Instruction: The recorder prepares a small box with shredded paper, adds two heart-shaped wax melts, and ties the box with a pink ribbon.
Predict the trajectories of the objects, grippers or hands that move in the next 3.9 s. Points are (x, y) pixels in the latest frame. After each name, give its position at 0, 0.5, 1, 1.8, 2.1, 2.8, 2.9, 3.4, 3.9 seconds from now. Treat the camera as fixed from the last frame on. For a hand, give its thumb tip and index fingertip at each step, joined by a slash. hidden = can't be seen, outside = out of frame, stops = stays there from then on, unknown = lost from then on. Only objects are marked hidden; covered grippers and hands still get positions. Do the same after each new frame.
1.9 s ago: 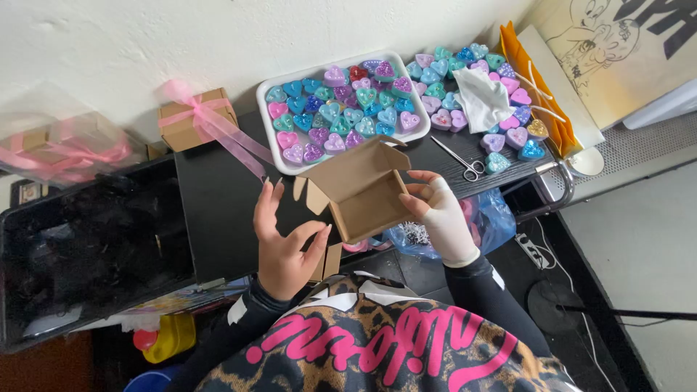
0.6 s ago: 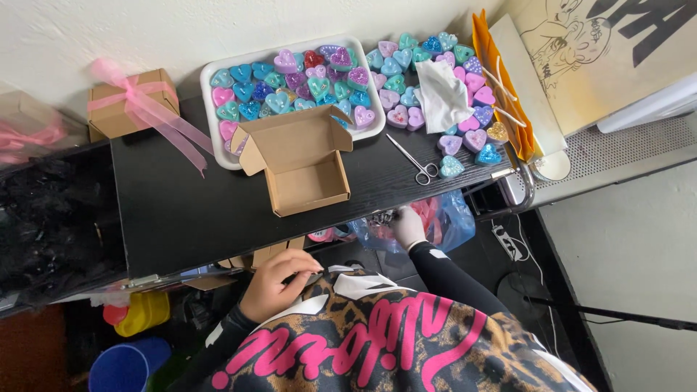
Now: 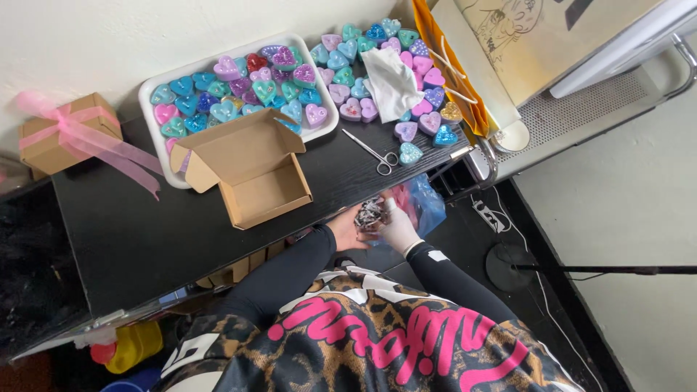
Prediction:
clump of black and white shredded paper: (369, 213) (374, 212) (369, 218) (375, 217) (377, 220) (392, 212) (401, 218) (394, 230) (342, 237)
left hand: (360, 202)/(377, 217) (351, 200)/(362, 198) (365, 212)/(375, 212) (356, 196)/(362, 194) (359, 198)/(361, 197) (354, 204)/(363, 201) (363, 216)/(375, 212) (381, 212)/(403, 224) (346, 223)/(363, 209)
right hand: (379, 222)/(381, 191) (387, 215)/(383, 201) (370, 222)/(378, 212) (379, 228)/(386, 209) (386, 231)/(383, 226) (402, 225)/(408, 223) (413, 223)/(422, 222) (404, 244)/(410, 223) (372, 263)/(365, 241)

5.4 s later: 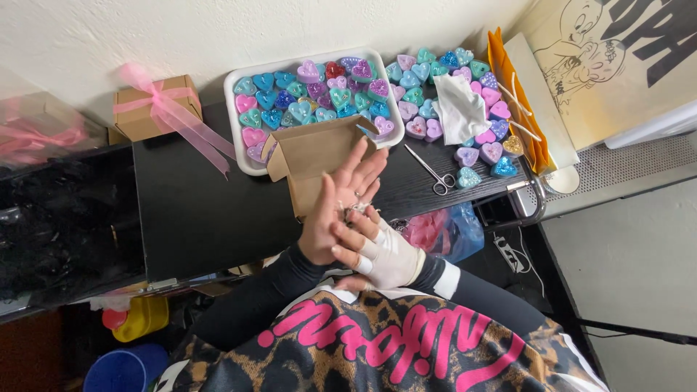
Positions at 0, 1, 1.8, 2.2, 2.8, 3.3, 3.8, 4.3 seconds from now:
small open cardboard box: (313, 163) (313, 163) (313, 163) (313, 163) (327, 168) (323, 171) (333, 170) (337, 170)
clump of black and white shredded paper: (355, 212) (346, 209) (313, 195) (330, 203) (324, 197) (315, 189) (325, 192) (329, 191)
left hand: (322, 173)/(364, 140) (320, 215)/(349, 210) (326, 207)/(322, 174) (332, 223)/(324, 185) (314, 217)/(324, 180) (327, 222)/(320, 209) (328, 227)/(320, 202) (334, 222)/(315, 195)
right hand: (340, 282)/(330, 241) (350, 214)/(340, 171) (339, 213)/(344, 164) (361, 211)/(363, 199) (348, 221)/(351, 201) (339, 232)/(325, 197) (349, 227)/(344, 205) (355, 222)/(357, 207)

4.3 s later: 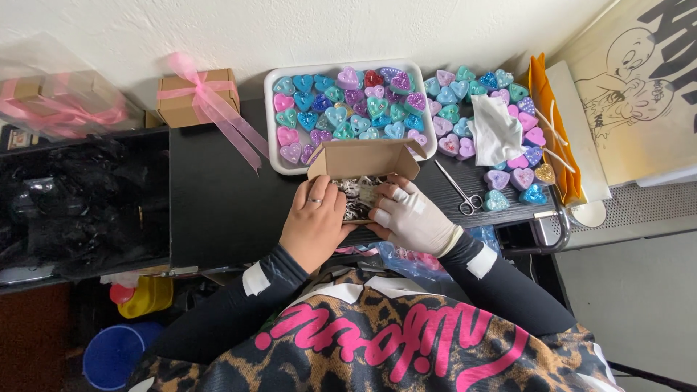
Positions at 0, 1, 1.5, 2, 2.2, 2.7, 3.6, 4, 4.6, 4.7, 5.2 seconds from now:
small open cardboard box: (362, 177) (362, 177) (366, 174) (347, 196) (294, 199) (265, 199) (268, 198) (268, 198) (263, 198) (264, 197) (277, 192)
clump of black and white shredded paper: (358, 196) (367, 192) (364, 190) (282, 207) stops
light blue heart wax melt: (335, 115) (335, 115) (335, 115) (335, 115) (335, 115) (335, 115) (398, 183) (395, 183) (398, 183) stops
purple and mint heart wax melt: hidden hidden hidden (354, 151) (354, 151) (354, 151) (354, 151) (354, 151) (349, 149) (351, 149) (375, 204)
left hand: (353, 227)/(339, 197) (359, 227)/(359, 194) (361, 227)/(350, 214) (334, 235)/(327, 229) (291, 241)/(277, 239) (267, 242)/(256, 237) (270, 241)/(259, 237) (270, 240)/(259, 237) (269, 240)/(256, 237) (269, 239)/(256, 236) (280, 237)/(270, 232)
right hand: (374, 229)/(379, 215) (379, 228)/(377, 202) (381, 226)/(382, 209) (381, 231)/(381, 213) (394, 221)/(402, 205) (344, 141)/(354, 108) (397, 198)/(407, 173) (381, 187)/(392, 162) (352, 149)/(356, 141) (356, 147)/(361, 140) (377, 209)/(383, 204)

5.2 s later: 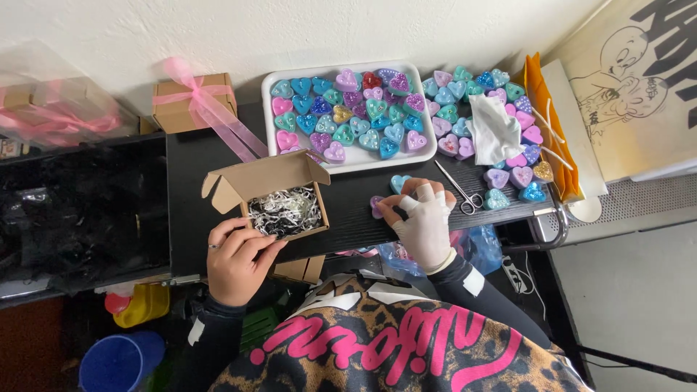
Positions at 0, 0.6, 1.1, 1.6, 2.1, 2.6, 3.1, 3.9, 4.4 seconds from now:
purple and mint heart wax melt: (377, 206) (380, 205) (380, 205) (408, 234) (383, 225) (395, 233) (400, 236) (387, 229) (374, 225)
white wiping cloth: (494, 130) (492, 124) (516, 147) (407, 209) (378, 218) (404, 231) (386, 223) (388, 260) (426, 226)
left hand: (282, 242)/(272, 238) (338, 267)/(337, 264) (387, 220)/(376, 181) (408, 251)/(404, 221) (390, 238)/(372, 200) (397, 254)/(382, 210) (401, 252)/(393, 205) (391, 245)/(368, 210) (356, 235)/(377, 202)
right hand: (379, 211)/(385, 205) (483, 150)/(504, 138) (532, 154)/(548, 154) (428, 219)/(426, 196) (402, 236)/(390, 209) (429, 236)/(414, 223) (420, 241)/(391, 228) (406, 251)/(402, 244) (464, 217)/(456, 200)

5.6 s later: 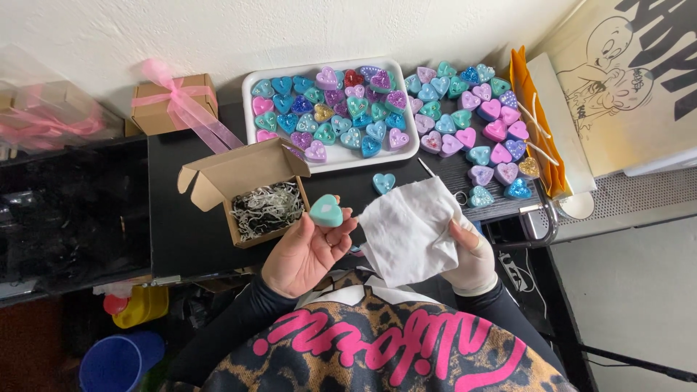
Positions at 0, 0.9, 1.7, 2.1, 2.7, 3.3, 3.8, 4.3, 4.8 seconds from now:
purple and mint heart wax melt: (326, 211) (251, 211) stops
white wiping cloth: (411, 231) (390, 228) (385, 217) (379, 233) (374, 248) (370, 242) (392, 241) (368, 233) (372, 233)
left hand: (303, 216)/(333, 201) (259, 227)/(256, 190) (367, 257)/(378, 245) (339, 223)/(338, 221) (354, 198)/(363, 201) (348, 197)/(360, 202) (356, 229)/(368, 232) (320, 181)/(355, 186) (284, 179)/(348, 181)
right hand: (454, 226)/(425, 196) (422, 219)/(398, 201) (401, 258)/(377, 203) (422, 239)/(418, 192) (388, 267)/(410, 226) (372, 245)/(379, 230) (449, 184)/(441, 175) (433, 181)/(410, 173) (418, 228)/(393, 199)

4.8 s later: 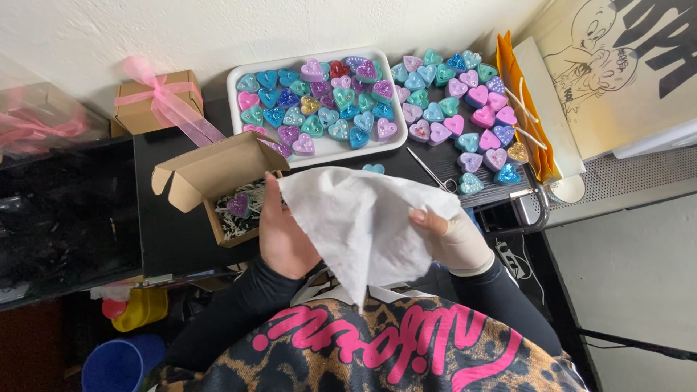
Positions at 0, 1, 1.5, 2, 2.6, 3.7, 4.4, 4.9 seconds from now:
white wiping cloth: (365, 223) (392, 217) (394, 219) (431, 227) (432, 228) (395, 218) (396, 213) (388, 210)
left hand: (273, 172)/(338, 171) (310, 208)/(319, 195) (309, 214)/(329, 188) (360, 231)/(365, 193) (377, 235)/(374, 181) (304, 206)/(318, 186) (312, 199)/(326, 192) (330, 204)/(330, 174)
right hand: (410, 216)/(385, 188) (456, 210)/(448, 192) (453, 229)/(439, 216) (489, 230)/(460, 187) (505, 224)/(470, 177) (472, 205)/(474, 182) (481, 183)/(452, 178) (441, 220)/(427, 188)

